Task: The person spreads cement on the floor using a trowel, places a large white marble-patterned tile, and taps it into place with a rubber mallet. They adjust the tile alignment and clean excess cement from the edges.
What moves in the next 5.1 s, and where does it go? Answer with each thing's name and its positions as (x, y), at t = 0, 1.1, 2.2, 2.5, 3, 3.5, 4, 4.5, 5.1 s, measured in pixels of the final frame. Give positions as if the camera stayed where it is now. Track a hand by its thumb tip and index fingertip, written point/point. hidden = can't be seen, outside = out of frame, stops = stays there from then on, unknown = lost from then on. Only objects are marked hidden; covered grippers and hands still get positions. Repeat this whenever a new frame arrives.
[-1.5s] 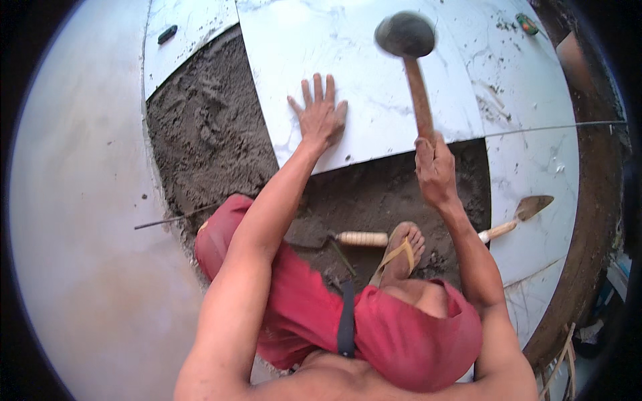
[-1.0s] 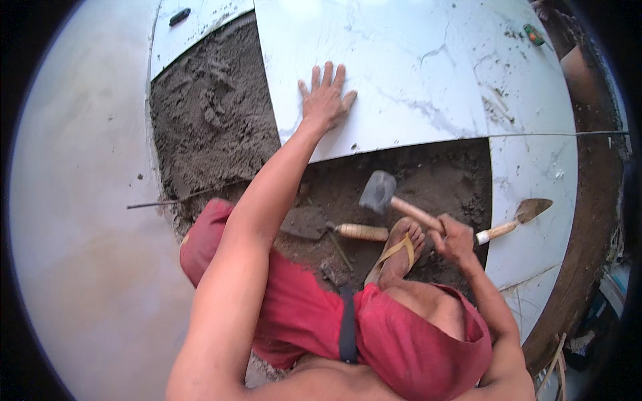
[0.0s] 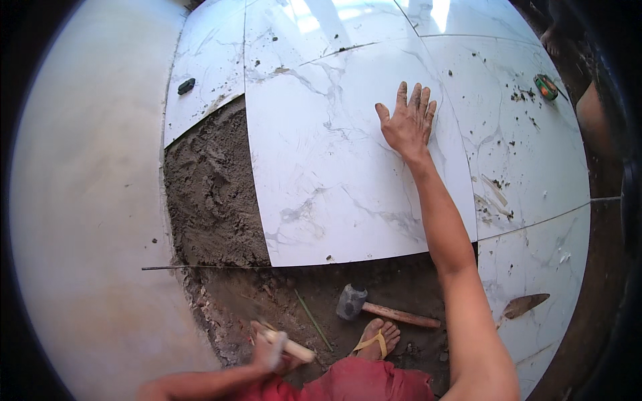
cement trowel with plain wooden handle: (273, 338) (375, 22) (390, 10) (377, 21) (236, 86) (236, 58) (385, 10) (354, 18) (340, 27)
left hand: (286, 330)/(281, 330) (352, 45)/(358, 41) (361, 27)/(368, 25) (341, 40)/(350, 38) (212, 108)/(217, 101) (207, 82)/(208, 79) (349, 31)/(360, 29) (338, 39)/(348, 37) (331, 50)/(344, 47)

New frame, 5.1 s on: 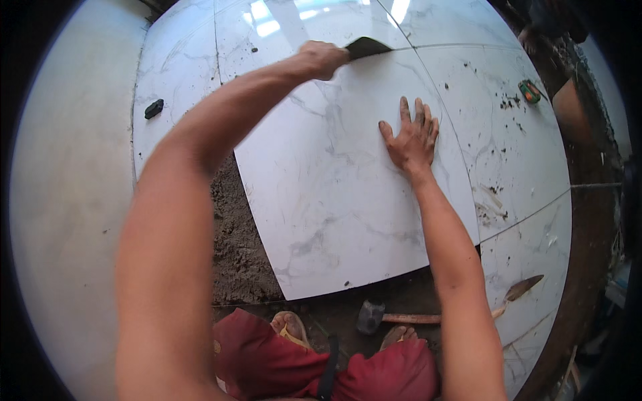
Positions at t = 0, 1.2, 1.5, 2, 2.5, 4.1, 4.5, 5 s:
rubber mallet with wooden handle: (393, 318) (393, 320) (396, 320) (408, 108) (440, 97) (319, 107) (390, 115) (379, 67)
cement trowel with plain wooden handle: (356, 50) (186, 273) stops
left hand: (319, 66)/(332, 62) (210, 204)/(201, 175) (341, 176)/(326, 121) (355, 186)/(344, 124) (365, 182)/(359, 119) (325, 187)/(304, 131) (317, 180)/(298, 128) (325, 202)/(309, 147)
right hand: (384, 124)/(407, 99) (409, 327)/(420, 312) (414, 324)/(417, 317) (406, 139)/(415, 135) (425, 141)/(429, 135) (343, 158)/(355, 151) (398, 153)/(407, 148) (383, 149)/(391, 140)

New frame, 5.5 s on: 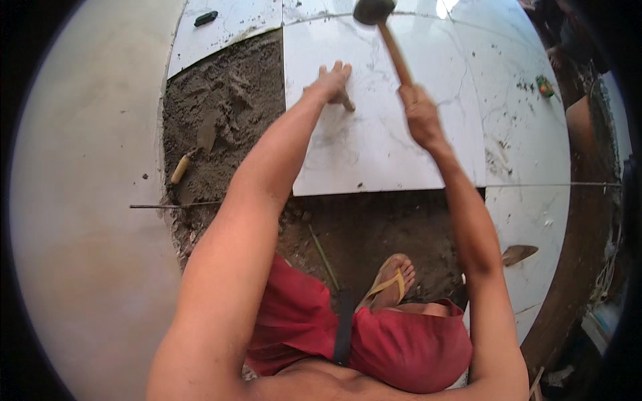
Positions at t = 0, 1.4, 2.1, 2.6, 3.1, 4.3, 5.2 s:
rubber mallet with wooden handle: (388, 40) (450, 95) (457, 135) (552, 138) (453, 65) (443, 45) (374, 163)
left hand: (345, 113)/(344, 66) (340, 117)/(332, 78) (368, 141)/(350, 93) (371, 153)/(347, 105) (379, 160)/(357, 106) (370, 99)/(354, 52) (361, 92)/(342, 46)
right hand: (401, 94)/(406, 96) (437, 178)/(437, 171) (436, 199)/(441, 192) (503, 162)/(479, 145) (450, 95)/(455, 101) (444, 96)/(445, 104) (395, 218)/(402, 212)

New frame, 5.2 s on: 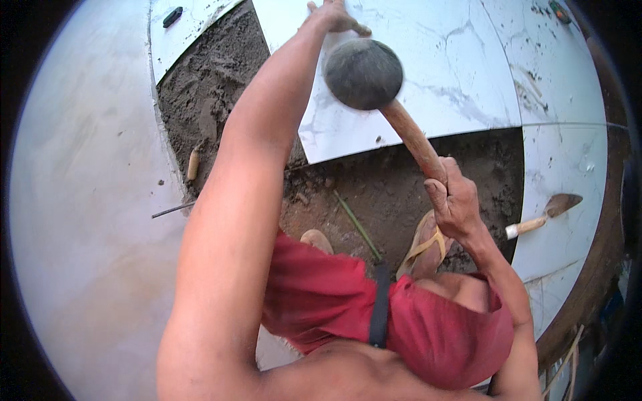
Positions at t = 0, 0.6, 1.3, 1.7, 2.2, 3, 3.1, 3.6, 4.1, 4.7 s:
rubber mallet with wooden handle: (393, 113) (456, 97) outside outside outside outside outside outside outside outside
left hand: (365, 37)/outside (358, 37)/outside (372, 36)/outside (379, 33)/outside (362, 41)/outside (361, 45)/(311, 13) (362, 40)/(311, 9) (363, 42)/(313, 12) (353, 45)/(303, 16) (403, 51)/(379, 1)
right hand: (427, 175)/(435, 166) (465, 154)/(469, 148) (456, 3)/(454, 15) (436, 17)/(441, 29) outside/(412, 4) (355, 3)/(366, 7) (367, 11)/(378, 13) (358, 1)/(370, 0) (389, 6)/(402, 9) (458, 13)/(469, 9)

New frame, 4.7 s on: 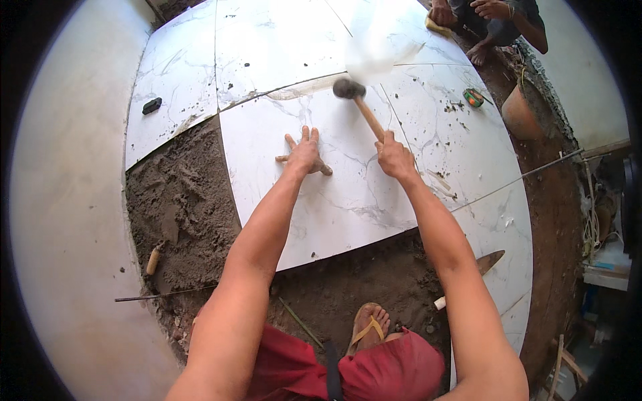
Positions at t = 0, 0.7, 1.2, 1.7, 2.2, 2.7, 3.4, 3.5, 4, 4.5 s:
rubber mallet with wooden handle: (363, 108) (391, 76) (397, 169) (381, 221) (376, 237) (368, 120) (320, 113) (341, 107) (360, 127) (391, 167)
left hand: (330, 175)/(314, 129) (324, 173)/(310, 127) (325, 169)/(307, 124) (328, 165)/(303, 131) (316, 183)/(301, 156) (313, 167)/(285, 138) (313, 166)/(284, 133) unknown
right hand: (374, 137)/(384, 131) (387, 129)/(389, 137) (394, 225)/(399, 221) (388, 262)/(391, 258) (385, 266)/(391, 258) (363, 167)/(366, 164) (345, 158)/(352, 164) (351, 163)/(357, 166) (378, 184)/(378, 190) (407, 205)/(417, 194)

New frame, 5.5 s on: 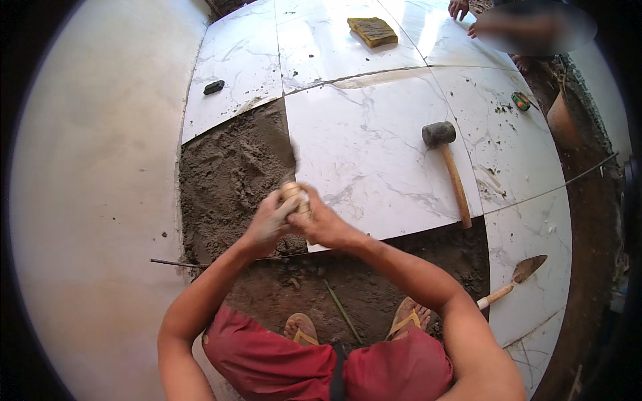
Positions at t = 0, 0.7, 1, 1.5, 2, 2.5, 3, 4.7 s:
cement trowel with plain wooden handle: (293, 178) (407, 77) (268, 135) (303, 109) (299, 77) (282, 83) (278, 138) (285, 130)
left hand: (292, 197)/(298, 194) (313, 341)/(320, 302) (318, 327)/(328, 288) (323, 329)/(334, 290) (319, 339)/(330, 302) (311, 356)/(320, 335) (304, 370)/(314, 348) (270, 378)/(271, 369)
right hand: (297, 203)/(302, 188) (406, 83)/(408, 90) (281, 136)/(290, 142) (313, 112)/(318, 117) (322, 95)/(315, 87) (296, 70)/(293, 72) (296, 127)/(298, 124) (269, 151)/(284, 144)

